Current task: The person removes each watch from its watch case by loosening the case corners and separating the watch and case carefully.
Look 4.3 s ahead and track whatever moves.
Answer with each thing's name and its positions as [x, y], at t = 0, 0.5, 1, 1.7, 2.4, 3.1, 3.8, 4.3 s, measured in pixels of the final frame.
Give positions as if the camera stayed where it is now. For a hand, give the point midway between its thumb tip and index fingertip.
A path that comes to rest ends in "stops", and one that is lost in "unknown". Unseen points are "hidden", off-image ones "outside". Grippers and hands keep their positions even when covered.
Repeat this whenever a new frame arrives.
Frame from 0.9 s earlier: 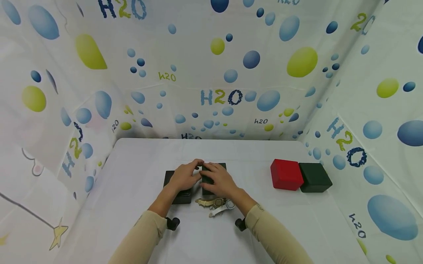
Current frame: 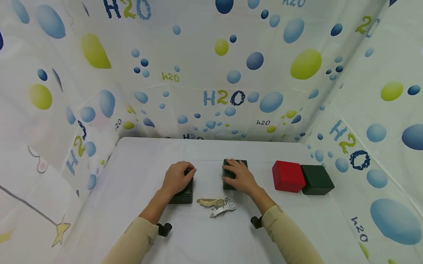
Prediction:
dark green watch box: [235, 175] [235, 175] [240, 173] [264, 173] stops
black hinged watch box: [179, 187] [179, 187] hidden hidden [203, 180] [211, 181] stops
left hand: [190, 170] [180, 177] unknown
right hand: [217, 172] [217, 172] [223, 170] [246, 167] [237, 169] [210, 180] [212, 179] [214, 179]

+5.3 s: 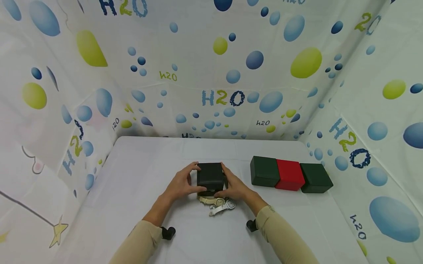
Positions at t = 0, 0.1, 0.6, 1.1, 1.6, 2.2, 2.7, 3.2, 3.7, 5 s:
left hand: [199, 179] [199, 178] [199, 175] [198, 169] [197, 161] [198, 156] [197, 154] [197, 154] [196, 159] [206, 180]

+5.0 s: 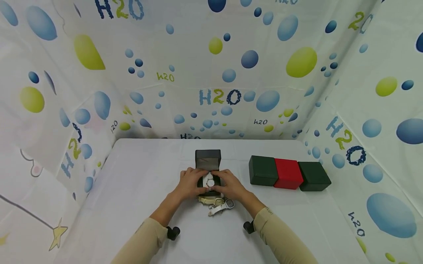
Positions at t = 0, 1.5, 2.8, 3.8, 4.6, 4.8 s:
round-faced watch with white strap: [210, 183] [211, 180] [214, 181] [218, 178] stops

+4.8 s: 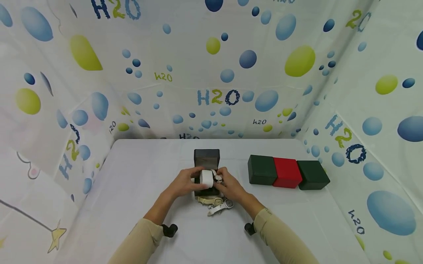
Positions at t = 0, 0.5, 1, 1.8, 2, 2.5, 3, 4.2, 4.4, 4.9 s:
round-faced watch with white strap: [218, 177] [218, 178] [220, 176] [218, 180] [216, 183] [215, 192] [211, 197] stops
right hand: [210, 178] [209, 180] [214, 175] [212, 180] [211, 182] [207, 190] [207, 196] [209, 185] stops

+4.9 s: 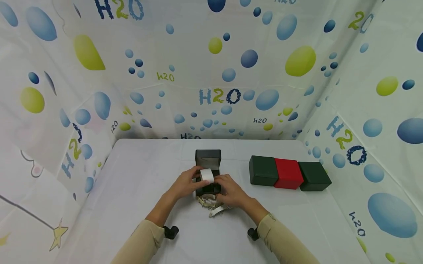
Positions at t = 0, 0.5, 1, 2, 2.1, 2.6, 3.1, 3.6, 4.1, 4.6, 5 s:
left hand: [202, 175] [204, 178] [203, 179] [201, 176] [198, 174] [193, 155] [196, 153] [196, 156] [196, 157] [195, 159] [195, 161]
right hand: [209, 187] [211, 179] [211, 178] [208, 181] [208, 181] [207, 185] [209, 181] [210, 175] [211, 156] [211, 159] [210, 161]

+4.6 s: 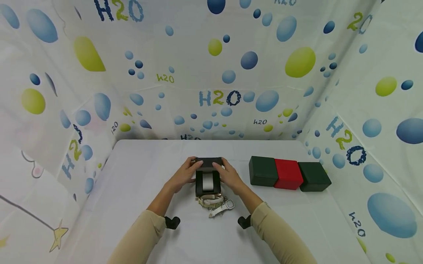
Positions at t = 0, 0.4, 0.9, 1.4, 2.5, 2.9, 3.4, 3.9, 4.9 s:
left hand: [195, 159] [195, 162] [195, 164] [195, 165] [196, 171] [196, 172] stops
right hand: [211, 159] [210, 162] [208, 164] [209, 167] [209, 171] [209, 172] [210, 175] [202, 175] [199, 177]

